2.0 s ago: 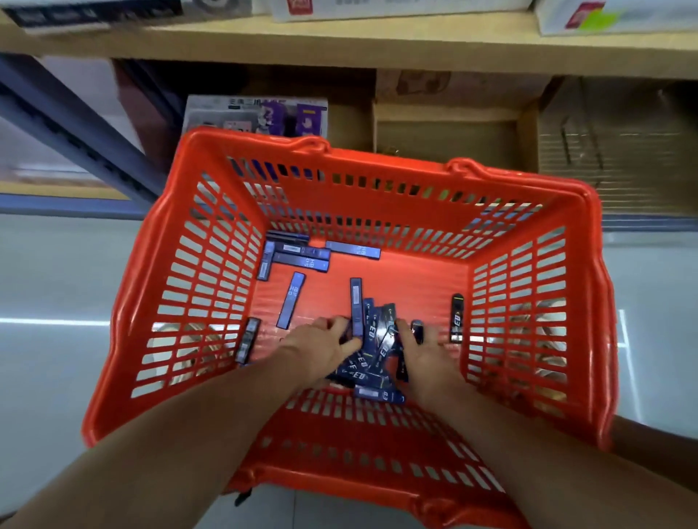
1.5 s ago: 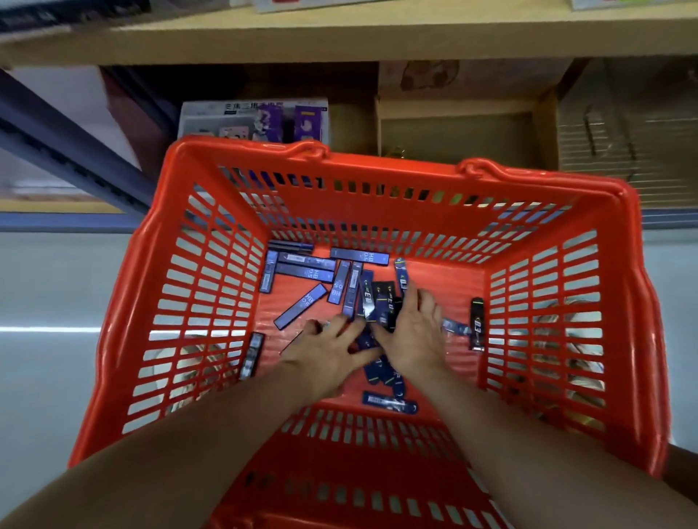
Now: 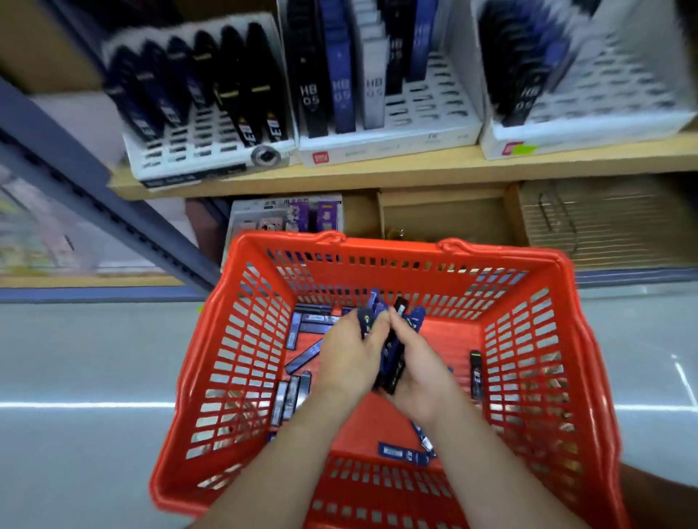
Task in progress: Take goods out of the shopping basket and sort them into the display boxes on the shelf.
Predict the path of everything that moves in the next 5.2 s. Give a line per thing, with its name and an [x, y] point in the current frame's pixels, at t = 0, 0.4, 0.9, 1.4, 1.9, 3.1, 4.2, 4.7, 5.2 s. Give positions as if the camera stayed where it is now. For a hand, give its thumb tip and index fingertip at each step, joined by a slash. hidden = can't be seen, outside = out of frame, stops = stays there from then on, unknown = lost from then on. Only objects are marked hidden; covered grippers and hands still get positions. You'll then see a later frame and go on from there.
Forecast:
bunch of blue and black pencil lead cases: [388, 340] [401, 294] [390, 146] [360, 50] [348, 115] [355, 145] [370, 96] [486, 77] [663, 64]
dark pencil lead case: hidden hidden [299, 110] [211, 107] [225, 70] [211, 77] hidden hidden hidden
blue pencil lead case: hidden hidden hidden hidden hidden [329, 165] [286, 77] outside outside
left hand: [383, 310]/[378, 330] [395, 259]/[360, 273] [323, 180]/[338, 176] [233, 100]/[293, 49] [155, 21]/[158, 12] [182, 64]/[205, 58] [253, 16]/outside outside outside
right hand: [384, 311]/[358, 316] [389, 243]/[349, 260] [300, 65]/[315, 109] [253, 46]/[293, 25] [269, 96]/[289, 107] [295, 129]/[302, 136] [289, 53]/[295, 93] [438, 30]/[416, 40] outside/[613, 5]

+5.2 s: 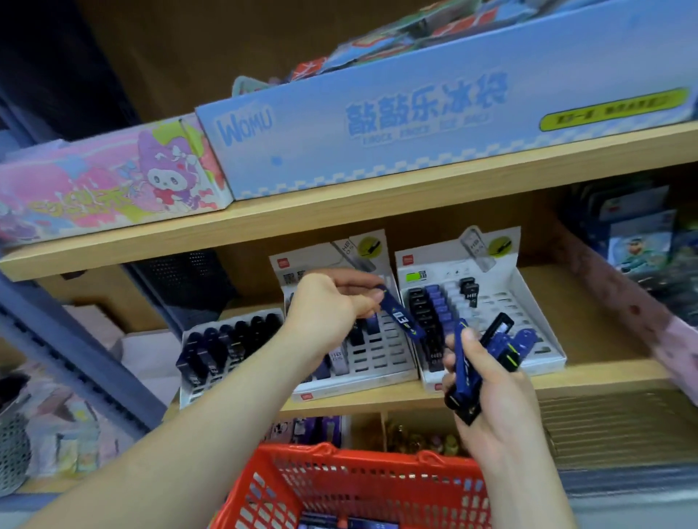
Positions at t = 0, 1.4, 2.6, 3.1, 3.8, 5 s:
bunch of blue and black pencil lead cases: [483, 365] [321, 416] [297, 405] [281, 426] [300, 430] [296, 422]
blue pencil lead case: [401, 316] [232, 357] hidden hidden hidden hidden
blue pencil lead case: hidden [307, 420] [265, 421] [225, 429] [217, 345] [218, 351]
left hand: [376, 297]/[383, 282] [220, 343]/[231, 335] [245, 347]/[251, 375] [207, 404]/[219, 395] [212, 327]/[219, 319] [218, 329]/[223, 325]
right hand: [460, 330]/[450, 329] [292, 393]/[294, 410] [244, 398]/[267, 408] [229, 435]/[235, 442] [268, 423]/[274, 409] [246, 415]/[262, 420]

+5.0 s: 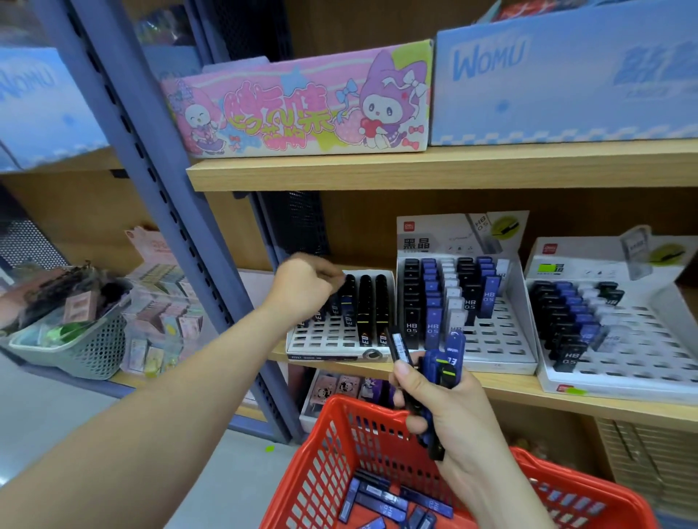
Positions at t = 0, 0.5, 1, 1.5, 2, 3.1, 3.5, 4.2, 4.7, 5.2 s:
bunch of blue and black pencil lead cases: [438, 384] [444, 366] [444, 360] [395, 370] [419, 395] [429, 399] [421, 400] [335, 368] [351, 353] [352, 354]
black pencil lead case: [405, 369] [401, 367] [395, 335] [350, 378] [330, 331] [347, 316] stops
left hand: [340, 278]/[341, 275] [375, 347]/[392, 330] [404, 377]/[388, 382] [344, 362]/[355, 345] [308, 302]/[313, 297] [344, 309]/[346, 301] [346, 295]/[344, 301] [355, 282]/[354, 282] [303, 289]/[304, 286] [300, 298]/[302, 295]
right hand: [391, 364]/[396, 374] [400, 336]/[392, 350] [394, 342]/[405, 342] [349, 386]/[363, 383] [384, 374]/[379, 359] [392, 373]/[388, 367] [384, 376]/[383, 373] [347, 379]/[338, 337] [343, 366]/[337, 338] [343, 364]/[337, 334]

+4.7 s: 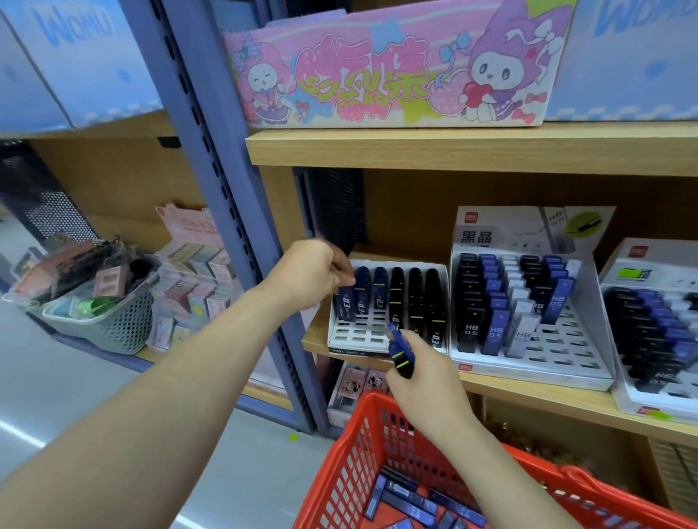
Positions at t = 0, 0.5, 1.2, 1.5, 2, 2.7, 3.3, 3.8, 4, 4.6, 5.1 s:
bunch of blue and black pencil lead cases: [400, 352] [401, 353] [421, 374] [435, 375] [490, 397] [443, 364] [448, 373] [448, 369] [447, 369] [445, 371] [447, 360]
blue pencil lead case: hidden hidden hidden hidden [420, 315] [385, 324] [347, 309] [343, 311] [343, 313] [344, 312] hidden
left hand: [352, 280]/[352, 277] [349, 289]/[350, 286] [342, 294]/[348, 291] [399, 281]/[394, 297] [399, 273]/[396, 287] [368, 292]/[369, 292] [346, 295]/[349, 289] [341, 303]/[345, 299] [342, 300]/[346, 295] [348, 305]/[346, 296] [408, 321]/[412, 314]
right hand: [392, 365]/[385, 334] [391, 364]/[385, 330] [383, 354]/[379, 348] [387, 370]/[399, 372] [431, 373]/[416, 363] [407, 337]/[405, 345] [425, 342]/[412, 324] [425, 340]/[409, 318] [421, 337]/[406, 317] [416, 332]/[404, 326] [416, 328]/[402, 335]

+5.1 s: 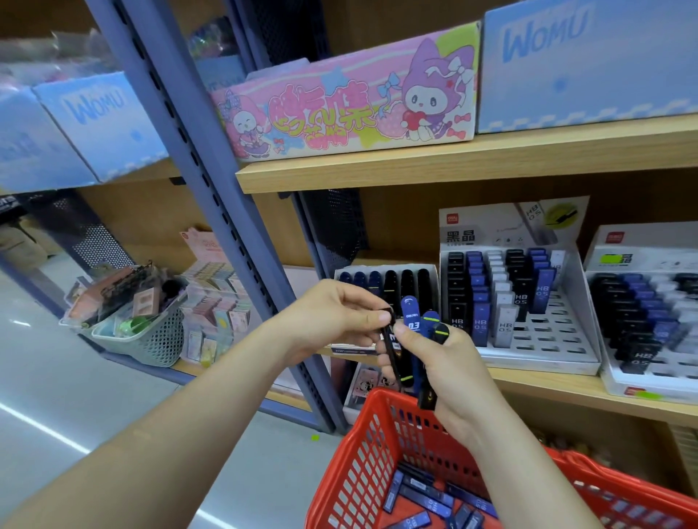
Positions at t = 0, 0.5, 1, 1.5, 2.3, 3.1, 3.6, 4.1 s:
bunch of blue and black pencil lead cases: [423, 351] [456, 334] [449, 339] [488, 339] [475, 346] [463, 351] [463, 350] [425, 369]
black pencil lead case: [396, 349] [417, 325] [390, 326] [391, 302] [390, 309] stops
blue pencil lead case: [413, 328] [453, 311] [443, 324] [482, 315] [468, 325] [451, 332] [403, 306] [350, 310]
left hand: [388, 318]/[392, 312] [404, 348]/[397, 344] [381, 298]/[383, 295] [384, 285]/[386, 279] [389, 287]/[395, 283] [397, 276]/[399, 275] [394, 282]/[391, 291] [333, 286]/[336, 285]
right hand: [394, 324]/[383, 331] [418, 312]/[427, 315] [418, 316]/[417, 330] [461, 306]/[448, 318] [446, 322]/[433, 328] [438, 347]/[416, 327] [423, 318]/[417, 319] [390, 329]/[389, 342]

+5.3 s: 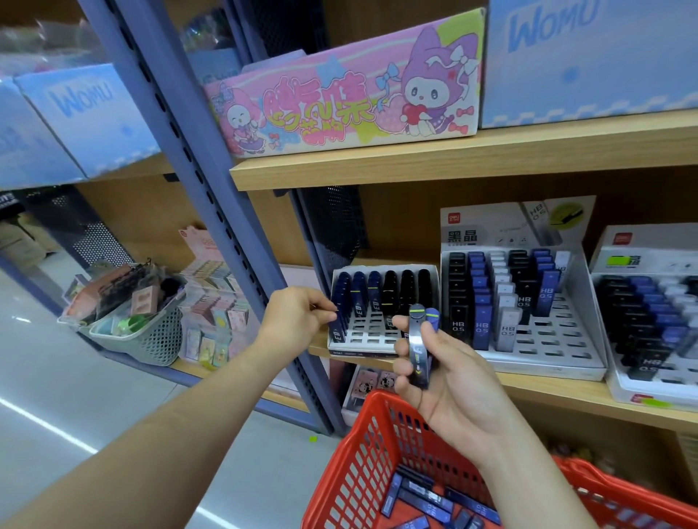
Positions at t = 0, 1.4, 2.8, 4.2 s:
bunch of blue and black pencil lead cases: [422, 347] [474, 345] [457, 345] [414, 384]
black pencil lead case: [418, 347] [386, 319] stops
blue pencil lead case: hidden [472, 344] [455, 343] [359, 299]
left hand: [332, 314]/[335, 312] [378, 301]/[384, 292] [386, 298]/[391, 291] [357, 282]/[364, 275]
right hand: [412, 323]/[385, 318] [466, 314]/[437, 317] [448, 323]/[430, 328] [406, 376]/[403, 335]

